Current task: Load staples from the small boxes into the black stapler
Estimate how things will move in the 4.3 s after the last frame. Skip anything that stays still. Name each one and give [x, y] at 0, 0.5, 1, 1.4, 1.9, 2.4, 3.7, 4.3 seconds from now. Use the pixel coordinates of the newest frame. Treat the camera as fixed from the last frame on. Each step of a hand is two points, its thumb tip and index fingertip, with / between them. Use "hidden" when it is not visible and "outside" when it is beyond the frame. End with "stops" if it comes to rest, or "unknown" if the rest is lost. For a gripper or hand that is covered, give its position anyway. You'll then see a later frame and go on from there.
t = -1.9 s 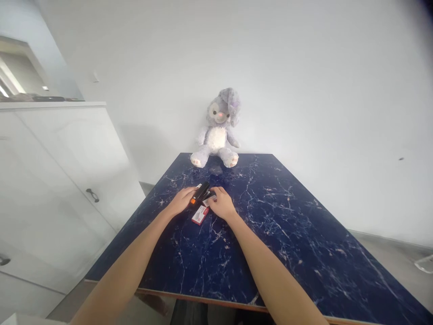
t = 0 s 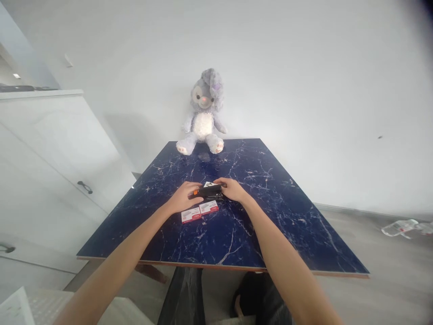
red and white staple box: [208, 208] [208, 208] [208, 208] [208, 208] [208, 208] [208, 208] [206, 210] [204, 185]
left hand: [203, 199]/[204, 192] [193, 189]/[196, 186] [192, 190]/[193, 189] [194, 190]/[196, 189] [193, 188]/[195, 190] [187, 195]/[188, 188] [187, 185]/[190, 190] [195, 191]/[200, 185]
right hand: [221, 188]/[213, 185] [221, 185]/[214, 184] [216, 198]/[217, 194] [218, 197]/[218, 195] [217, 198]/[218, 195] [232, 199]/[230, 194] [205, 214]/[200, 206] [207, 178]/[210, 182]

